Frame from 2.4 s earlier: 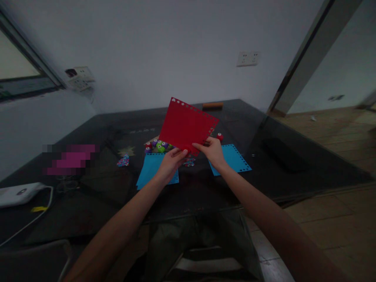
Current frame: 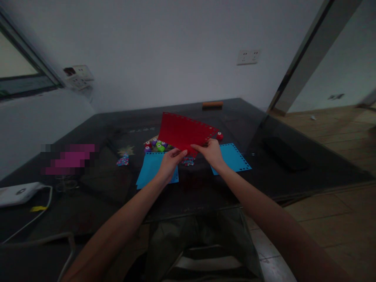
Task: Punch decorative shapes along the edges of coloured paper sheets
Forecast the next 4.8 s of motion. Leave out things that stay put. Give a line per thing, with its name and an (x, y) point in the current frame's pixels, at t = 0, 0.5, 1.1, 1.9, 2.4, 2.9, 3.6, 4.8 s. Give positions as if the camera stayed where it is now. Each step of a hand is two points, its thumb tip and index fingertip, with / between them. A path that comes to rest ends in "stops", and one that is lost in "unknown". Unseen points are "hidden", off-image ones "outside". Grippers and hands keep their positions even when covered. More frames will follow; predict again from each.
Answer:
red paper sheet: (185, 132) (185, 131) (186, 128) (188, 128) (189, 128) (193, 125) (195, 123) (195, 123)
left hand: (187, 151)/(188, 150) (188, 152)/(188, 150) (188, 152)/(189, 150) (189, 152)/(190, 151) (190, 152)/(189, 152) (190, 153)/(189, 149) (188, 155)/(191, 156) (187, 151)/(187, 161)
right hand: (191, 145)/(192, 140) (191, 145)/(192, 140) (191, 145)/(192, 140) (191, 145)/(193, 142) (193, 144)/(194, 140) (195, 142)/(196, 139) stops

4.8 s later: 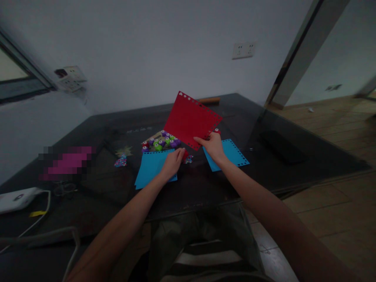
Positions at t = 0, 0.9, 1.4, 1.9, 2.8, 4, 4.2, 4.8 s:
red paper sheet: (192, 120) (191, 121) (191, 120) (197, 115) (244, 123) (234, 132) (232, 137) (227, 149)
red craft punch: (185, 155) (188, 155) (184, 152) (183, 149) hidden (210, 129) stops
left hand: (185, 149)/(185, 159) (190, 153)/(187, 156) (183, 147)/(186, 152) (186, 150)/(187, 146) unknown
right hand: (193, 137)/(194, 134) (194, 138)/(194, 134) (196, 134)/(196, 136) (206, 126)/(206, 123) (252, 133)/(256, 131) (247, 136)/(248, 135) (244, 139)/(247, 136) (239, 149)/(241, 142)

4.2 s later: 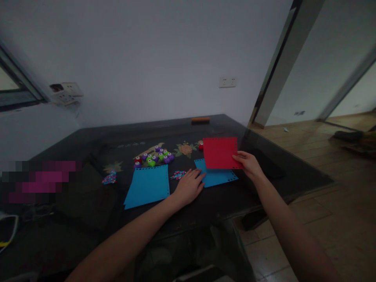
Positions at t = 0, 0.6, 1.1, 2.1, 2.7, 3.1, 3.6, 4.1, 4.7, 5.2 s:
red paper sheet: (222, 154) (217, 165) (216, 168) stops
left hand: (204, 184)/(206, 175) (198, 181)/(201, 174) (201, 183)/(204, 174) (201, 184)/(204, 176) (201, 184)/(204, 176) (201, 184)/(204, 176) (201, 183)/(204, 176) (201, 184)/(204, 176) (196, 177)/(200, 170) (142, 171)/(145, 166)
right hand: (232, 156)/(234, 153) (228, 165)/(229, 159) (226, 167)/(226, 160) (226, 166)/(225, 159) (226, 166)/(225, 160) (226, 166)/(225, 160) (226, 166)/(225, 160) (227, 167)/(227, 161) (226, 165)/(225, 161) (181, 166)/(179, 163)

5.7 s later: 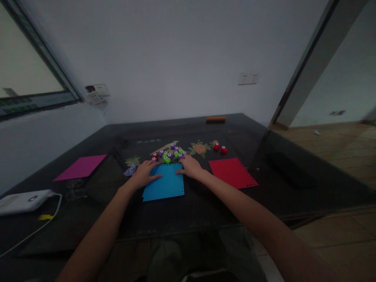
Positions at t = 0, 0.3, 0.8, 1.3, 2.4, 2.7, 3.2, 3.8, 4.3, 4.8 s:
blue paper sheet: (164, 181) (164, 181) (165, 180) (165, 177) (171, 161) (171, 161) (170, 160) stops
left hand: (162, 175)/(161, 164) (162, 176)/(161, 164) (160, 175)/(158, 165) (154, 161)/(154, 160) (169, 176)/(167, 182) (169, 176)/(166, 181) stops
right hand: (176, 174)/(180, 164) (176, 174)/(179, 163) (176, 173)/(176, 163) (179, 165)/(184, 165) (185, 149)/(188, 150) (185, 148)/(188, 150) (188, 143)/(191, 151) (188, 142)/(189, 151) (186, 146)/(188, 150) (186, 148)/(187, 150)

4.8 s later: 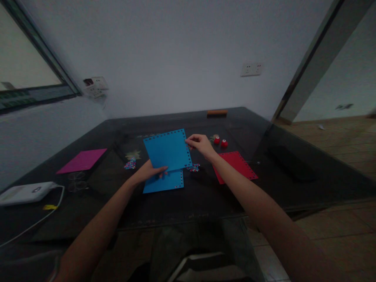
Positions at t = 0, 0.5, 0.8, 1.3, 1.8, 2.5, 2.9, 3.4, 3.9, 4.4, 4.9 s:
blue paper sheet: (168, 150) (168, 151) (162, 145) (149, 139) (151, 139) (155, 140) (155, 140) (163, 137) (174, 143) stops
purple craft punch: hidden hidden hidden (184, 149) (184, 149) (186, 148) (187, 148) (195, 153) (198, 155) (196, 157) (196, 158)
left hand: (167, 168)/(165, 172) (168, 168)/(165, 172) (165, 163)/(163, 168) (158, 155)/(156, 158) (159, 156)/(157, 157) (162, 158)/(160, 161) (162, 158)/(160, 160) (172, 155)/(170, 157) (181, 160)/(179, 166) stops
right hand: (185, 141)/(187, 143) (185, 140)/(187, 142) (190, 135)/(188, 141) (187, 142)/(187, 144) (183, 147)/(186, 147) (187, 150)/(188, 147) (188, 150)/(188, 147) (191, 161)/(189, 151) (196, 157)/(197, 152) (196, 159)/(195, 154) (194, 159)/(197, 155)

